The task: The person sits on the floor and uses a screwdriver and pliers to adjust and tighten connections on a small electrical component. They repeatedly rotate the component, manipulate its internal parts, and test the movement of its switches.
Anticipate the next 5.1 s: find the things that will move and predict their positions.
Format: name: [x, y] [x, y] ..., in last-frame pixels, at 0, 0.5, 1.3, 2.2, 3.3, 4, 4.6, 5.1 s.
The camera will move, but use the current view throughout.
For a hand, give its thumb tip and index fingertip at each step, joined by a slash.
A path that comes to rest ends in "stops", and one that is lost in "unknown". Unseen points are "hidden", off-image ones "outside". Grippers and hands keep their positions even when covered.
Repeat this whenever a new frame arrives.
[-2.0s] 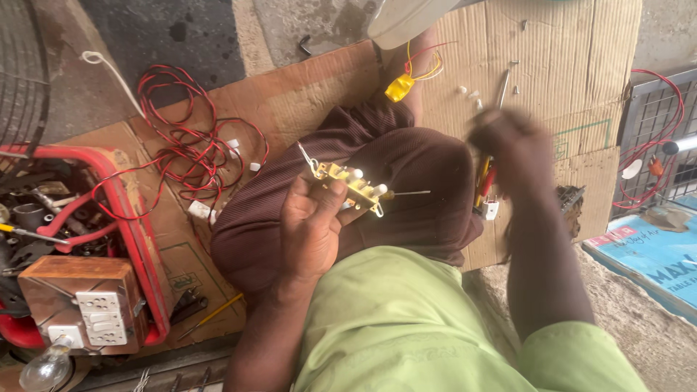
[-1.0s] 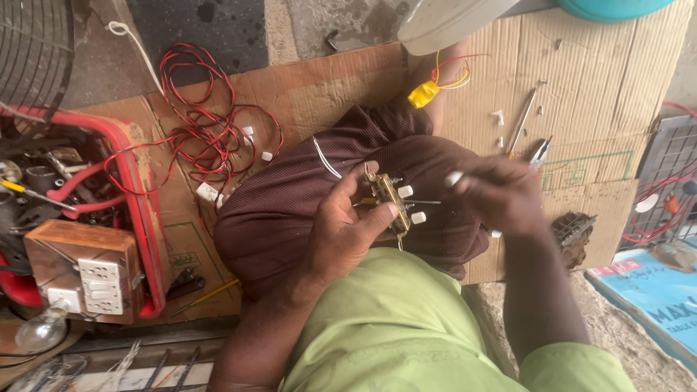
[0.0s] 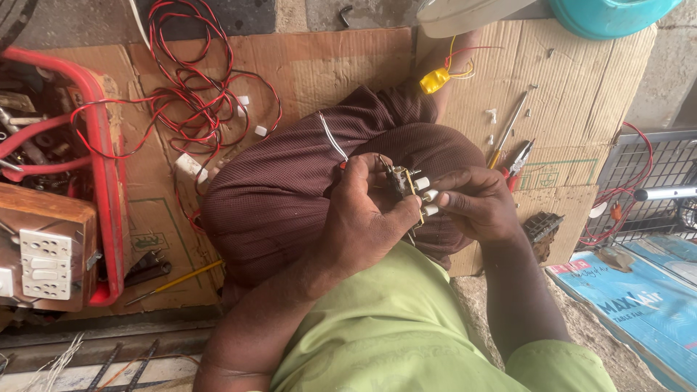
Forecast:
brass push-button fan switch assembly: [405, 194] [404, 191] [463, 217] [446, 224] [446, 224] [444, 216] [471, 243] [467, 248]
white plastic button cap: [430, 196] [424, 197] [468, 227] [450, 231] [449, 230] [446, 224] [480, 258] [484, 257]
left hand: [415, 200]/[395, 168] [409, 199]/[395, 155] [464, 227]/[470, 215] [443, 243]/[450, 218] [439, 238]/[440, 221] [436, 231]/[441, 219] [469, 255]/[466, 234] [475, 248]/[470, 235]
right hand: [443, 197]/[438, 188] [436, 204]/[433, 195] [472, 241]/[472, 228] [445, 252]/[444, 222] [443, 248]/[447, 224] [438, 243]/[443, 221] [482, 271]/[459, 234] [483, 267]/[461, 233]

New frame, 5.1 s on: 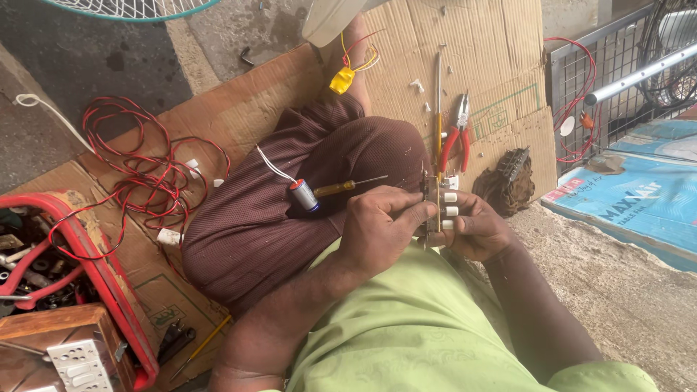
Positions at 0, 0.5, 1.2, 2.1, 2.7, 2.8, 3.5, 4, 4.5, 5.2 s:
brass push-button fan switch assembly: [435, 209] [415, 195] [396, 190] [424, 188] [423, 193] [423, 192] [418, 199] [418, 197] [412, 206] [413, 205]
white plastic button cap: [451, 211] [430, 202] [410, 195] [438, 189] [439, 194] [438, 193] [426, 211] hidden hidden hidden
white plastic button cap: [444, 135] [444, 135] hidden [432, 195] [437, 194] [438, 193] [428, 200] [422, 208] [416, 223] [418, 229]
left hand: [432, 207]/[427, 197] [416, 200]/[406, 177] [399, 189]/[395, 172] [448, 211]/[414, 155] [452, 213]/[415, 155] [449, 214]/[415, 155] [414, 190]/[409, 174] [423, 206]/[414, 184] [419, 219]/[411, 202] [419, 210]/[412, 203]
right hand: [459, 221]/[431, 198] [436, 214]/[416, 190] [441, 113]/[439, 98] [442, 197]/[438, 185] [451, 196]/[447, 184] [454, 193]/[449, 183] [440, 198]/[435, 190] [433, 211]/[428, 207] [426, 223]/[421, 196] [425, 220]/[432, 192]

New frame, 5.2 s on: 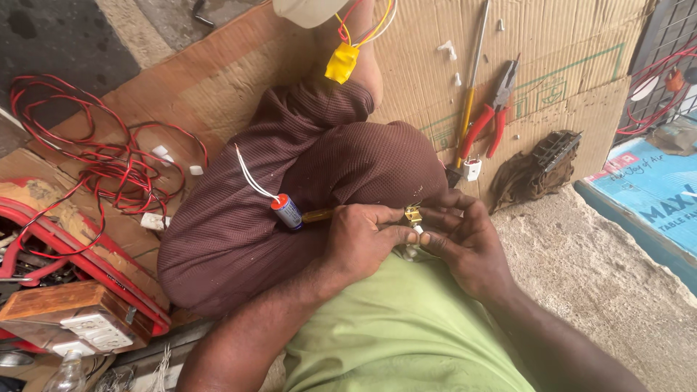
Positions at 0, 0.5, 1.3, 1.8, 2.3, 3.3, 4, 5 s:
brass push-button fan switch assembly: [414, 220] [411, 213] [431, 245] [427, 242] [415, 263] [411, 237] [414, 233] [406, 209]
white plastic button cap: hidden hidden hidden hidden [414, 280] [416, 248] hidden hidden
white plastic button cap: [418, 230] [428, 239] [445, 254] [442, 263] [438, 273] [438, 239] hidden hidden
left hand: [417, 236]/[412, 219] [414, 222]/[415, 213] [423, 264]/[426, 236] [424, 261]/[427, 235] [410, 299]/[410, 247] [413, 273]/[415, 232] [427, 257]/[422, 221] [419, 231]/[421, 199]
right hand: [425, 236]/[439, 200] [429, 228]/[442, 197] [451, 235]/[447, 201] [475, 191]/[435, 196] [463, 283]/[437, 227] [458, 227]/[441, 198] [451, 182]/[434, 199] [451, 139]/[429, 178]

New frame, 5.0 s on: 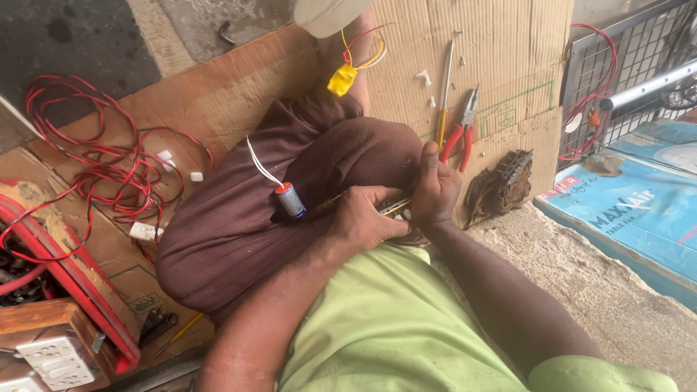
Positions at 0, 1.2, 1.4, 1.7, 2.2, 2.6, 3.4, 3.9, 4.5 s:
brass push-button fan switch assembly: [396, 207] [397, 196] [395, 211] [361, 208] [316, 206] [316, 215] [362, 261] [368, 255] [363, 249]
white plastic button cap: hidden hidden hidden [349, 205] [299, 196] [324, 225] [381, 289] [394, 277] [387, 270]
white plastic button cap: hidden hidden hidden [373, 191] [322, 179] [320, 191] [384, 258] [389, 242] [383, 236]
left hand: [409, 226]/[408, 199] [424, 218]/[422, 176] [401, 240]/[398, 199] [332, 210]/[361, 200] [262, 194]/[317, 191] [296, 233]/[318, 195] [375, 296]/[340, 216] [379, 290]/[348, 215] [372, 285]/[336, 221]
right hand: [433, 140]/[414, 179] [426, 120]/[419, 128] [424, 145]/[404, 170] [409, 162]/[376, 177] [366, 145]/[333, 166] [340, 185]/[318, 163] [400, 254]/[377, 228] [388, 245]/[382, 211] [391, 234]/[380, 206]

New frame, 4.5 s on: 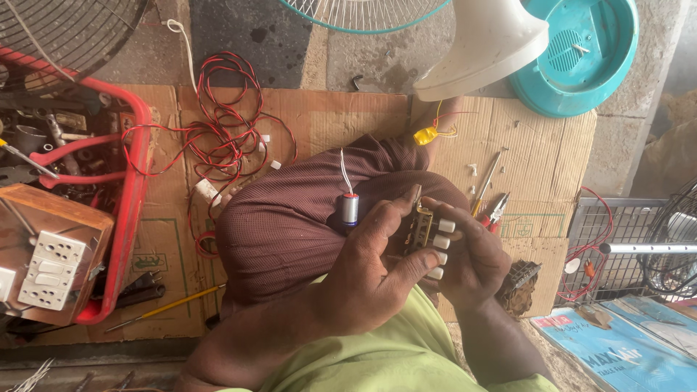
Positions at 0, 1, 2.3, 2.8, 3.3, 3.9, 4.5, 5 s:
brass push-button fan switch assembly: [425, 234] [378, 211] [391, 211] [391, 206] [392, 209] [388, 210] [390, 200] [393, 201]
white plastic button cap: [440, 258] [368, 202] [384, 195] [386, 187] [389, 193] [384, 196] [391, 217] [392, 218]
white plastic button cap: [446, 226] [394, 185] [417, 195] [416, 190] [418, 198] [412, 196] [416, 204] [415, 205]
left hand: [432, 256]/[422, 194] [356, 184]/[391, 199] [361, 182]/[387, 201] [356, 168]/[391, 203] [364, 175]/[385, 208] [366, 187]/[382, 208] [379, 229]/[380, 179] [381, 235]/[383, 189]
right hand: [445, 238]/[444, 210] [433, 221]/[421, 195] [415, 234]/[421, 176] [418, 232]/[421, 170] [406, 240]/[407, 187] [404, 237]/[412, 169] [408, 226]/[412, 154] [399, 227]/[412, 167]

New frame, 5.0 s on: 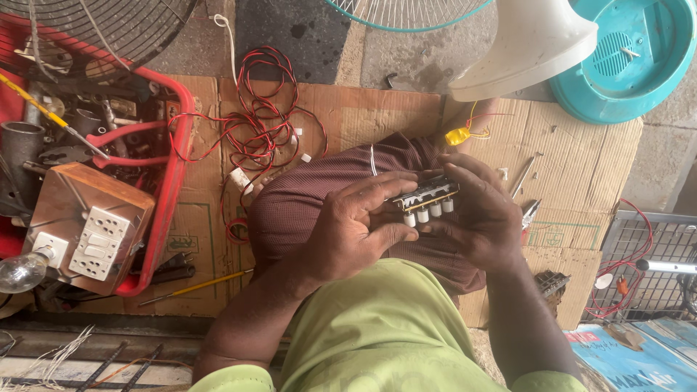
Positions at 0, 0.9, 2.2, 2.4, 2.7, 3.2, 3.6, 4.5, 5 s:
brass push-button fan switch assembly: [425, 199] [432, 192] [455, 271] [451, 273] [449, 277] [450, 281] [449, 279] [438, 256] [404, 213]
white plastic button cap: [423, 216] [423, 212] hidden hidden hidden hidden hidden [429, 268] [392, 221]
white plastic button cap: [448, 205] [445, 195] hidden hidden hidden hidden hidden [454, 272] [399, 196]
left hand: [411, 232]/[416, 186] [414, 232]/[421, 198] [456, 286]/[461, 273] [446, 280]/[455, 266] [431, 274]/[445, 265] [432, 272]/[451, 267] [428, 272]/[446, 266] [422, 266]/[429, 234] [395, 188]/[411, 184]
right hand: [428, 226]/[447, 166] [430, 221]/[446, 179] [455, 298]/[458, 277] [454, 295]/[456, 284] [449, 297]/[453, 290] [449, 303]/[452, 296] [451, 300]/[453, 292] [460, 286]/[469, 252] [512, 229]/[513, 238]

